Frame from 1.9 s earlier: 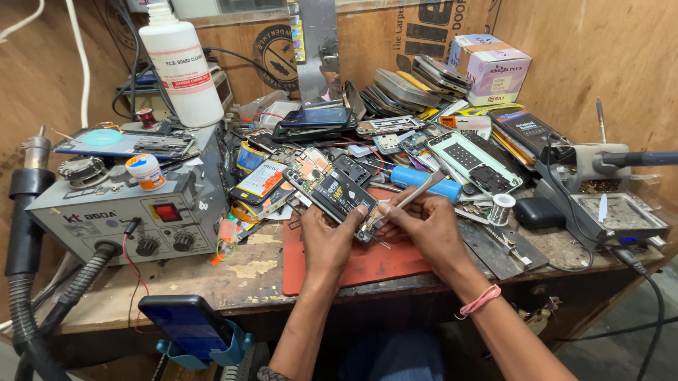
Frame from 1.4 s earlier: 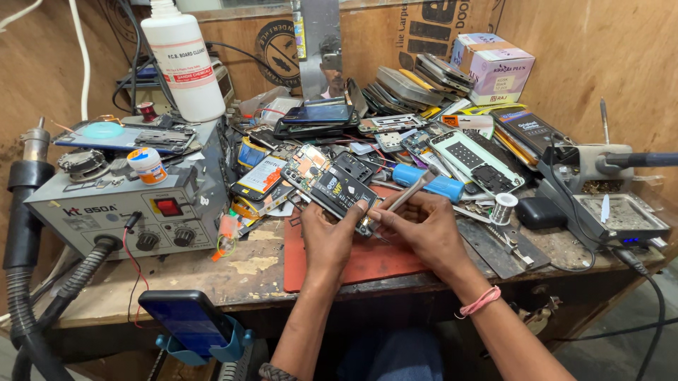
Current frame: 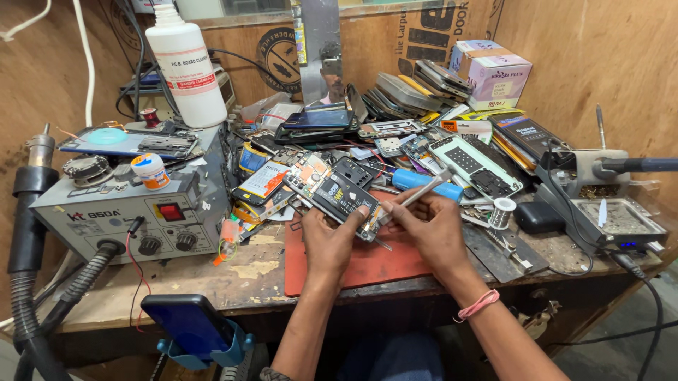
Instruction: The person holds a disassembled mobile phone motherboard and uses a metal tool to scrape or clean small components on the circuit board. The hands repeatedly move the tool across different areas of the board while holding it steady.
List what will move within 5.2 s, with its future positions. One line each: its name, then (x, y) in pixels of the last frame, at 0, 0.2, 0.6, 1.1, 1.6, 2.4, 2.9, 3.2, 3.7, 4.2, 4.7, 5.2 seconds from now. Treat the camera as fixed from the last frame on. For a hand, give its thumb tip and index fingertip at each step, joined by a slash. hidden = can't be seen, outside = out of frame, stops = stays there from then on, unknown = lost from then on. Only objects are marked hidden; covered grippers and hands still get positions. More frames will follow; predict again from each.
silver metal tweezers: (415, 196) (420, 196) (422, 196) (424, 202) (424, 204) (434, 197) (429, 201) (428, 199) (425, 199) (425, 197) (411, 203) (415, 200)
left hand: (364, 209)/(361, 202) (362, 208)/(357, 199) (360, 206)/(356, 199) (355, 204)/(350, 202) (351, 204)/(344, 200) (353, 205)/(346, 198) (353, 205)/(349, 200) (355, 207)/(349, 201) (354, 208)/(349, 201) (357, 208)/(352, 201) (366, 214)/(362, 208) (366, 214)/(364, 211)
right hand: (390, 206)/(388, 204) (391, 203)/(390, 202) (395, 202)/(392, 201) (385, 209)/(389, 207) (383, 212)/(383, 210) (401, 198)/(400, 198) (393, 208)/(391, 207) (394, 204)/(391, 205) (390, 208)/(389, 210) (392, 204)/(388, 206) (379, 219)/(383, 220) (381, 212)/(384, 215)

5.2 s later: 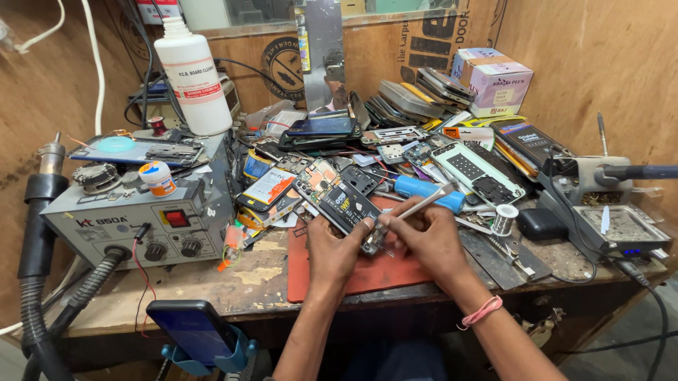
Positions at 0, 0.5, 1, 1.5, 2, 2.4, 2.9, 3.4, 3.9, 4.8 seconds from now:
opened phone with exposed board and black battery: (340, 205) (336, 202) (364, 204) (375, 214) (356, 195) (371, 202) (377, 206) (372, 207) stops
silver metal tweezers: (418, 206) (434, 198) (437, 188) (448, 188) (447, 198) (417, 202) (409, 212) (417, 206) (411, 202) (405, 213)
left hand: (369, 220)/(367, 217) (367, 213)/(362, 209) (335, 191)/(364, 202) (326, 194)/(350, 201) (335, 203)/(331, 196) (353, 211)/(357, 202) (358, 215)/(361, 200) (356, 209)/(361, 202) (356, 210)/(352, 196) (357, 219)/(351, 195)
right hand: (384, 219)/(387, 221) (413, 195)/(406, 207) (397, 213)/(418, 210) (406, 209)/(431, 201) (457, 183)/(426, 200) (389, 215)/(387, 207) (382, 216)/(376, 203) (391, 213)/(386, 213) (389, 212)/(386, 215) (378, 225)/(378, 230)

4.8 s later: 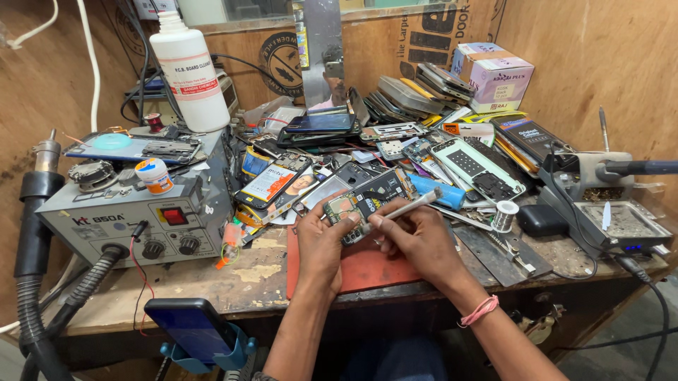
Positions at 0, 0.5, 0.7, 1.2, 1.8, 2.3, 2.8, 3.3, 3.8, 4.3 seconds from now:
opened phone with exposed board and black battery: (369, 204) (367, 203) (367, 203) (363, 204) (366, 209) (371, 212) (374, 200) (354, 206) (343, 209) (341, 210)
silver metal tweezers: (404, 210) (396, 226) (404, 218) (425, 205) (444, 203) (450, 208) (454, 207) (446, 205) (440, 209) (440, 211)
left hand: (355, 216)/(349, 192) (352, 215)/(341, 195) (350, 216)/(338, 197) (351, 214)/(336, 193) (334, 209)/(330, 195) (341, 210)/(335, 197) (378, 209)/(372, 205) (357, 205)/(353, 195) (350, 204)/(339, 192) (364, 209)/(353, 196)
right hand: (376, 221)/(376, 226) (363, 239)/(361, 232) (372, 224)/(368, 216) (391, 206)/(389, 201) (425, 188)/(414, 182) (399, 206)/(404, 195) (412, 200)/(414, 183) (418, 195)/(412, 182) (403, 206)/(399, 192) (400, 209)/(398, 193)

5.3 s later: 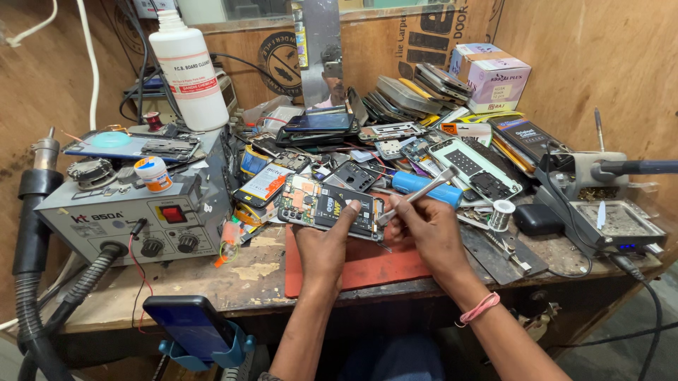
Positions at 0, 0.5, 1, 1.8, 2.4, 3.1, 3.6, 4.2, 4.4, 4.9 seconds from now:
silver metal tweezers: (418, 194) (425, 195) (418, 197) (418, 197) (418, 200) (411, 202) (408, 203) (412, 200) stops
right hand: (395, 200)/(387, 214) (402, 196)/(394, 206) (396, 200)/(388, 212) (396, 203)/(389, 218) (396, 202)/(387, 215) (390, 208)/(387, 224) (384, 212)/(383, 225) (391, 207)/(388, 221) (392, 205)/(389, 220) (387, 208)/(384, 223)

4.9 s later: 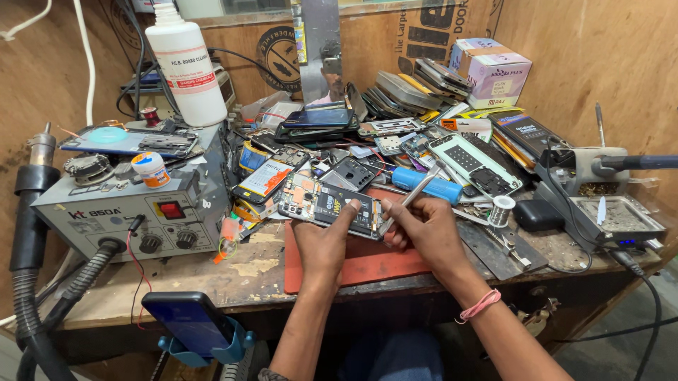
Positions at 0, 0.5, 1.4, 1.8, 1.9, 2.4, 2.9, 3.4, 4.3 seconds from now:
silver metal tweezers: (413, 195) (419, 193) (413, 197) (413, 198) (415, 197) (416, 196) (425, 193) (428, 192) (434, 191)
left hand: (355, 204)/(345, 197) (351, 203)/(341, 195) (353, 205)/(342, 207) (354, 205)/(343, 206) (354, 205)/(343, 206) (360, 204)/(352, 197) (361, 206)/(351, 201) (361, 206)/(354, 201) (348, 199)/(330, 185)
right hand: (387, 204)/(385, 219) (397, 196)/(393, 212) (389, 202)/(386, 215) (390, 200)/(386, 213) (391, 199)/(385, 212) (393, 198)/(389, 215) (403, 193)/(396, 208) (400, 195)/(396, 206) (411, 190)/(400, 202)

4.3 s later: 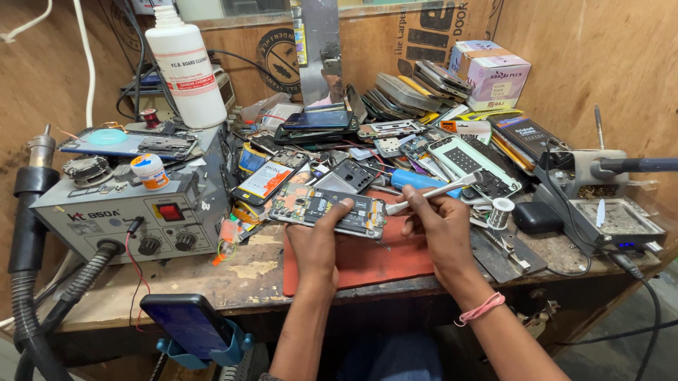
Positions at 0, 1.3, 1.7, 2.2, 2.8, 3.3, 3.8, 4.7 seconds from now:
opened phone with exposed board and black battery: (327, 211) (338, 196) (338, 193) (328, 189) stops
silver metal tweezers: (433, 193) (440, 196) (435, 185) (410, 190) (428, 200) (431, 210) stops
left hand: (347, 201)/(329, 188) (344, 186)/(347, 179) (347, 181)/(345, 183) (331, 178)/(330, 178) (344, 183)/(335, 182) (356, 189)/(314, 160) (357, 189)/(315, 160) (360, 193)/(327, 166)
right hand: (410, 192)/(398, 204) (407, 194)/(402, 189) (424, 186)/(405, 204) (419, 188)/(417, 188) (401, 192)/(405, 189) (391, 209)/(386, 196) (386, 213)/(382, 206) (385, 217)/(382, 210)

